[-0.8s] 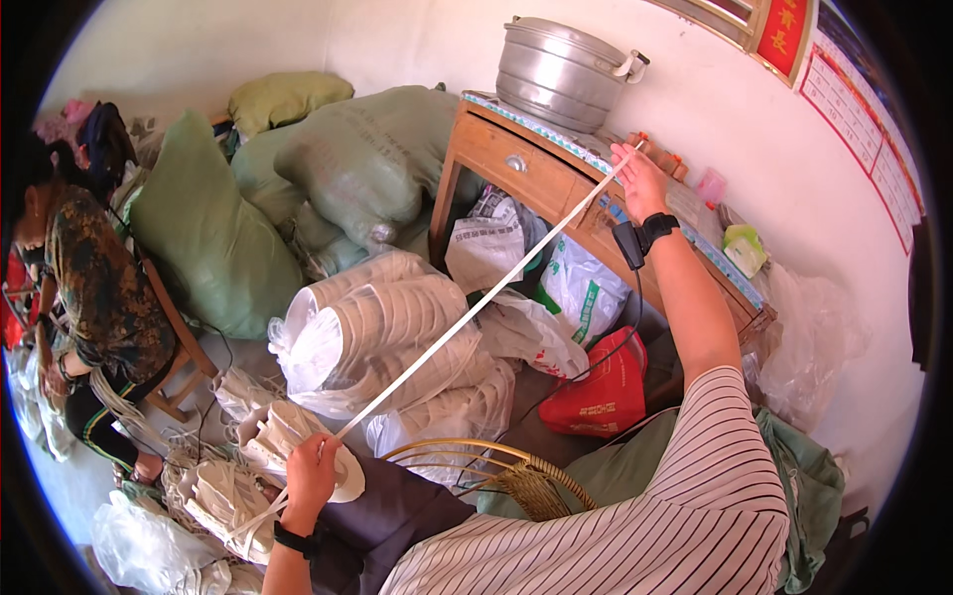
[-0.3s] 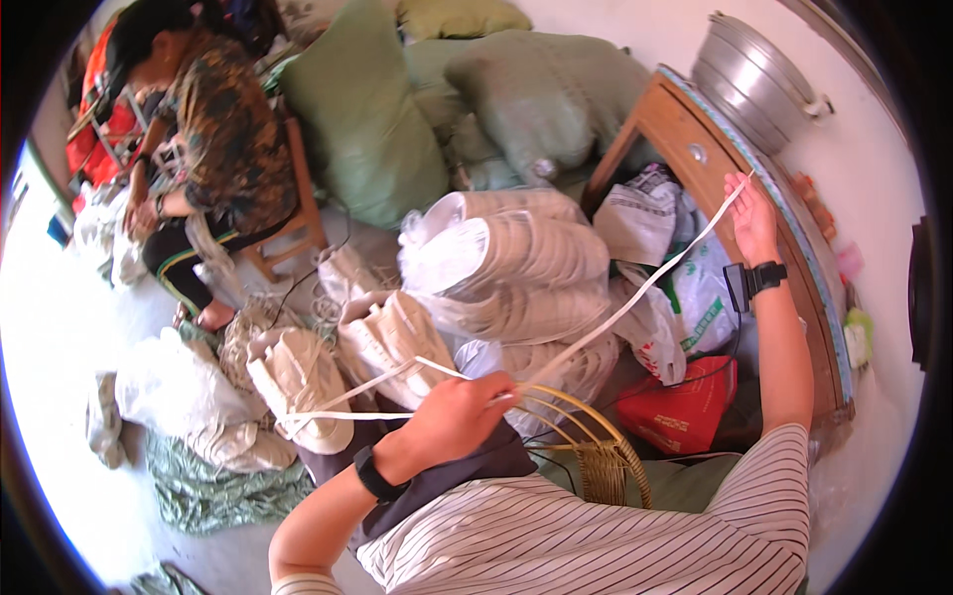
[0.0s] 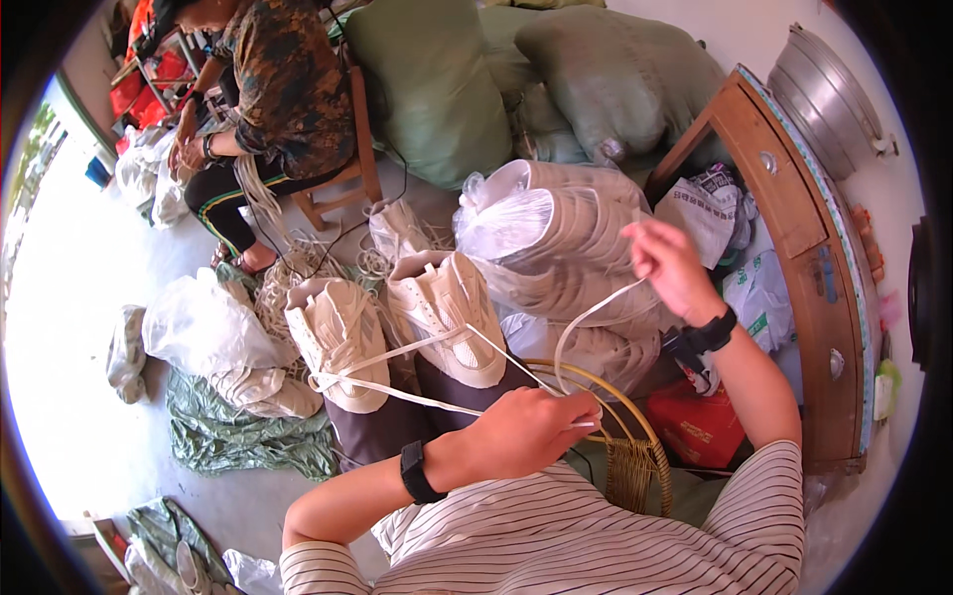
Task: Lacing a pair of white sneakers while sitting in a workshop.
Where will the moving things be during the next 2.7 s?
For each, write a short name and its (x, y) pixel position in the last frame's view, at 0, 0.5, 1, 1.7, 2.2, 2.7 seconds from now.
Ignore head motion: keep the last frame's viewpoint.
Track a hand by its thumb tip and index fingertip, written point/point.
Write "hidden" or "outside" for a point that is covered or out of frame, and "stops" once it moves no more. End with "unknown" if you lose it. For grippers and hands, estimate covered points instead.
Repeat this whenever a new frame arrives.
white shoelace: (560, 381) (541, 390) (533, 382) (489, 348) stops
left hand: (592, 425)/(591, 414) (577, 434)/(581, 419) (580, 423)/(580, 410) (464, 296)/(467, 286) (471, 293)/(470, 297) (480, 293)/(475, 311)
right hand: (650, 228)/(634, 232) (493, 313)/(497, 315) (492, 306)/(499, 311) (490, 303)/(488, 273) (488, 323)/(485, 267) (491, 327)/(492, 260)

